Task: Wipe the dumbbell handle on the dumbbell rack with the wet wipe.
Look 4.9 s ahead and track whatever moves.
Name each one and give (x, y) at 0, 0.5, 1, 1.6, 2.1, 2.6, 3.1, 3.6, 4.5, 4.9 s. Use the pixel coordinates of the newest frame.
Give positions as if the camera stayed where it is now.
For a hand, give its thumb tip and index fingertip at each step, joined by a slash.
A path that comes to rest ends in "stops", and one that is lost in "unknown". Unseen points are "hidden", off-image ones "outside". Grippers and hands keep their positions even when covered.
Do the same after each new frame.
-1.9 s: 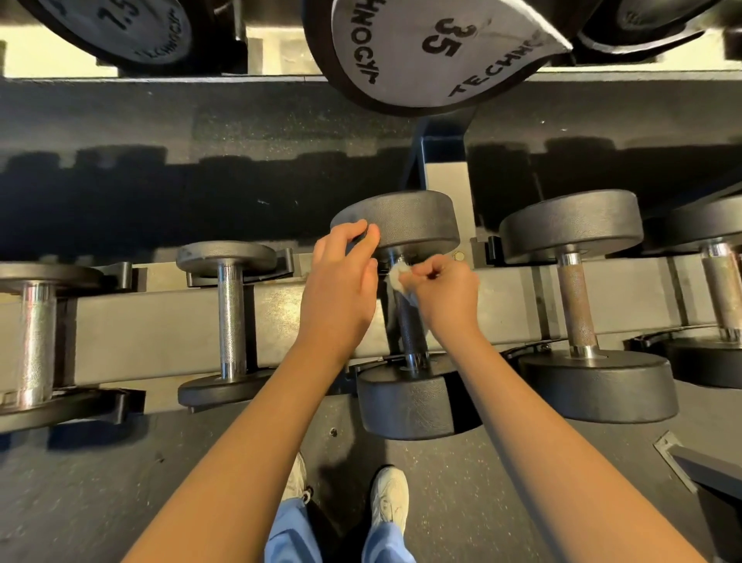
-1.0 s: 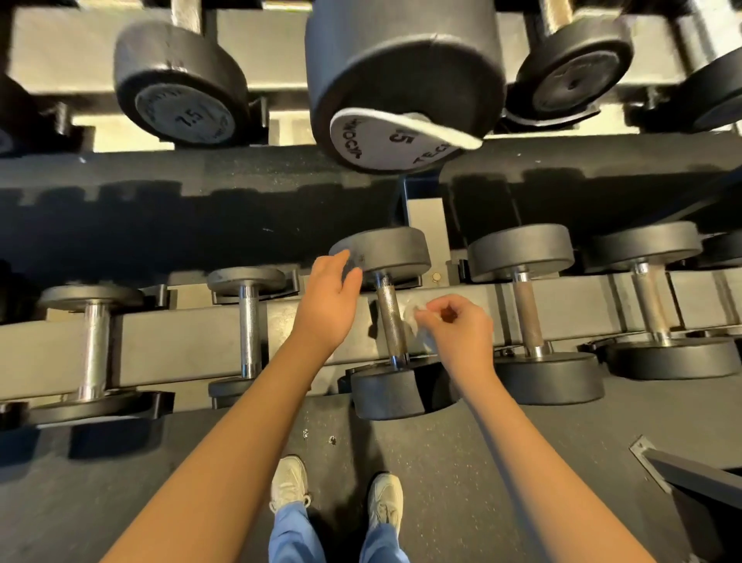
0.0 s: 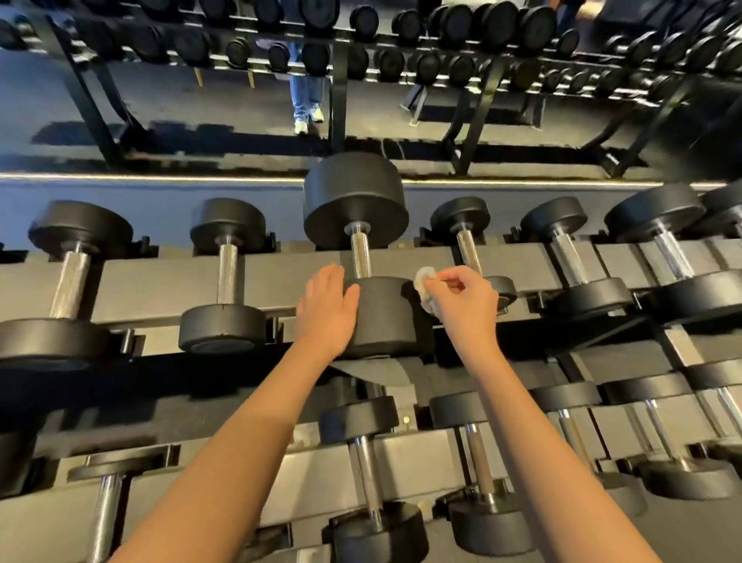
crumpled white wet wipe: (425, 287) (394, 249) (361, 261) (362, 248) (361, 244) (355, 232) (356, 242) (359, 272) (359, 243) (345, 232)
left hand: (351, 284)/(338, 263) (341, 254)/(348, 266) (333, 257)/(330, 252) (333, 257)/(323, 251) (330, 205)/(313, 184) (328, 210)/(314, 185) (325, 209)/(311, 184) (324, 209)/(312, 184) (365, 255)/(365, 237) (341, 231)/(341, 229)
right hand: (429, 273)/(432, 277) (397, 241)/(402, 240) (363, 257)/(366, 255) (360, 247)/(364, 244) (365, 241)/(365, 237) (363, 228)/(360, 232) (361, 241)/(366, 237) (367, 278)/(371, 267) (358, 241)/(359, 246) (389, 253)/(386, 265)

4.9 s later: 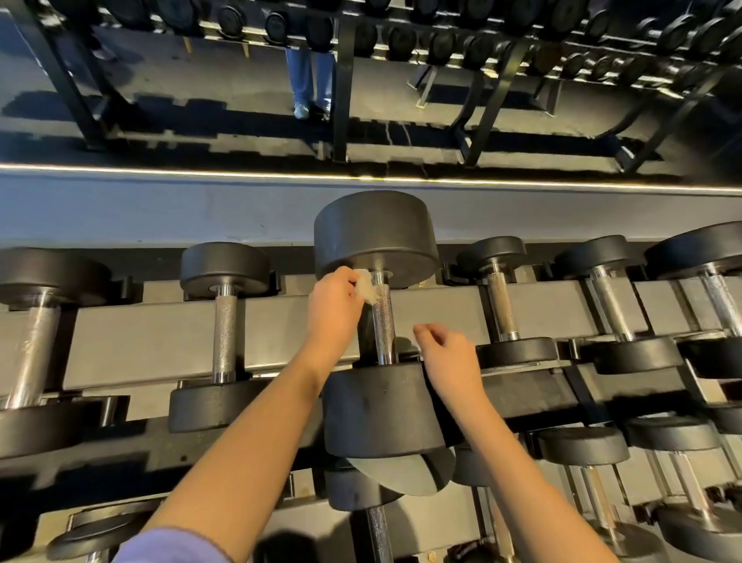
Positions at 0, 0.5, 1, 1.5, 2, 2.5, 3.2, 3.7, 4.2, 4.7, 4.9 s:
crumpled white wet wipe: (365, 286) (374, 285) (375, 282) (375, 286) (380, 303) (381, 325) (397, 301) (385, 308) (395, 324) (387, 318) (380, 288)
left hand: (360, 285)/(360, 280) (378, 291)/(369, 277) (379, 284)/(376, 280) (378, 285)/(373, 277) (382, 305)/(377, 298) (382, 323)/(376, 324) (400, 303)/(393, 289) (355, 256)/(349, 225) stops
right hand: (420, 321)/(414, 331) (424, 322)/(413, 334) (417, 329)/(407, 339) (419, 329)/(406, 347) (417, 330)/(408, 332) (420, 330)/(410, 332) (401, 295)/(393, 292) (392, 312)/(390, 313) (396, 319)/(396, 326) (383, 312)/(387, 314) (381, 281)/(383, 292)

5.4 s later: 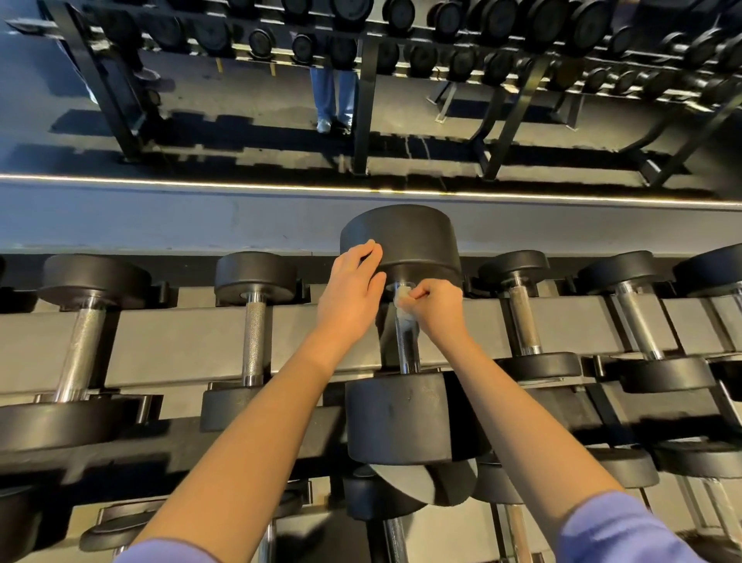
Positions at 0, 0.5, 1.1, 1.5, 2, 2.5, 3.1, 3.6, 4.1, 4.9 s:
crumpled white wet wipe: (403, 302) (411, 347) (538, 330) (533, 332) (522, 298) (521, 297) (521, 289) (526, 299) (531, 334) (528, 325)
left hand: (379, 269)/(376, 237) (381, 271)/(376, 237) (498, 348)/(479, 329) (494, 356)/(470, 329) (504, 350)/(483, 315) (503, 348)/(481, 315) (501, 346)/(480, 307) (503, 348)/(481, 309) (489, 342)/(484, 312) (484, 353)/(475, 316)
right hand: (402, 294)/(407, 308) (407, 349)/(418, 344) (541, 318)/(545, 322) (536, 328)/(536, 334) (529, 294)/(526, 298) (527, 293)/(525, 296) (525, 286)/(522, 287) (529, 293)/(527, 298) (533, 333)/(534, 335) (534, 320)/(531, 321)

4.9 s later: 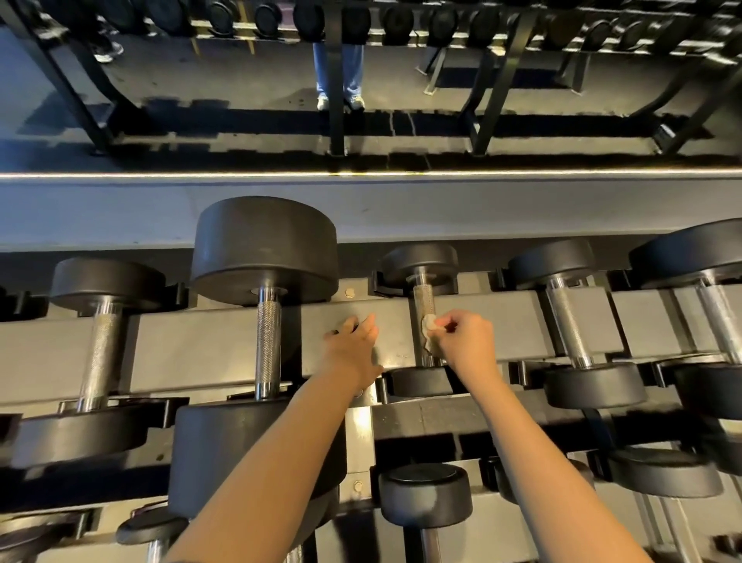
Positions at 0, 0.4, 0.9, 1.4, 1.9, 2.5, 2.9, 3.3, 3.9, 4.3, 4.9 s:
crumpled white wet wipe: (430, 331) (431, 330) (432, 319) (425, 296) (430, 329) (426, 301) (421, 315) (425, 345) (427, 350) (437, 312) (429, 312)
left hand: (381, 363)/(378, 320) (382, 362)/(378, 319) (382, 359)/(378, 319) (376, 354)/(377, 318) (431, 338)/(429, 306) (428, 301)/(423, 284) (423, 313)/(427, 313) (431, 341)/(427, 345) (432, 347)/(424, 357) (445, 317)/(440, 298) (408, 272)/(409, 242)
right hand: (437, 325)/(435, 325) (435, 329)/(434, 326) (437, 317)/(433, 314) (430, 295)/(430, 292) (433, 319)/(432, 321) (451, 324)/(454, 311) (456, 324)/(455, 312) (462, 324)/(458, 312) (451, 328)/(450, 315) (446, 311)/(439, 299) (432, 308)/(435, 300)

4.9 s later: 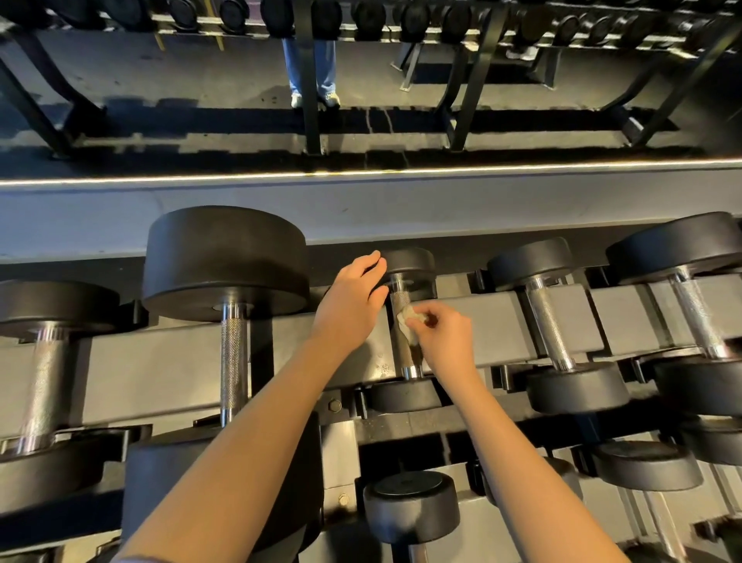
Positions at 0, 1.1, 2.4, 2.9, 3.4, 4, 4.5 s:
crumpled white wet wipe: (407, 320) (406, 326) (449, 540) outside outside (423, 562) (422, 561)
left hand: (383, 280)/(382, 248) (383, 287)/(380, 255) (396, 532)/(406, 494) (401, 546)/(403, 501) (403, 548)/(402, 505) stops
right hand: (410, 316)/(413, 307) (409, 320)/(409, 315) (457, 536)/(459, 537) outside outside (425, 553)/(426, 556) (424, 550)/(426, 550)

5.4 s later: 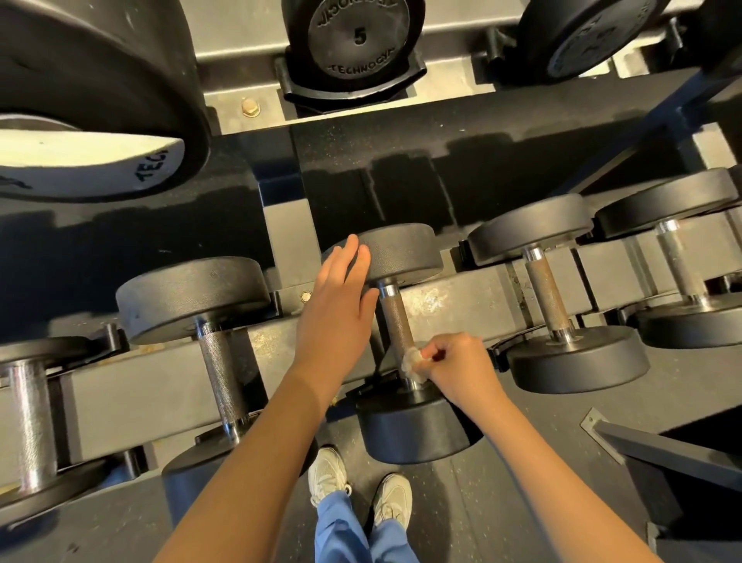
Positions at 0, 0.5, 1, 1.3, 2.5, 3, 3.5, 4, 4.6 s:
crumpled white wet wipe: (413, 364) (407, 346) (404, 349) (376, 308) (390, 322) (388, 304) (415, 362) (401, 328) (399, 333)
left hand: (371, 285)/(362, 236) (373, 286)/(363, 236) (408, 355)/(413, 333) (376, 306)/(373, 294) (395, 312)/(396, 317) (385, 300)/(392, 304) (412, 362)/(412, 356) (377, 291)/(368, 252) (377, 293)/(370, 253)
right hand: (413, 361)/(418, 360) (409, 342)/(409, 340) (409, 345)/(408, 342) (435, 345)/(433, 331) (446, 343)/(430, 345) (443, 345)/(434, 366) (424, 353)/(412, 338) (399, 329)/(397, 322) (397, 323)/(395, 326)

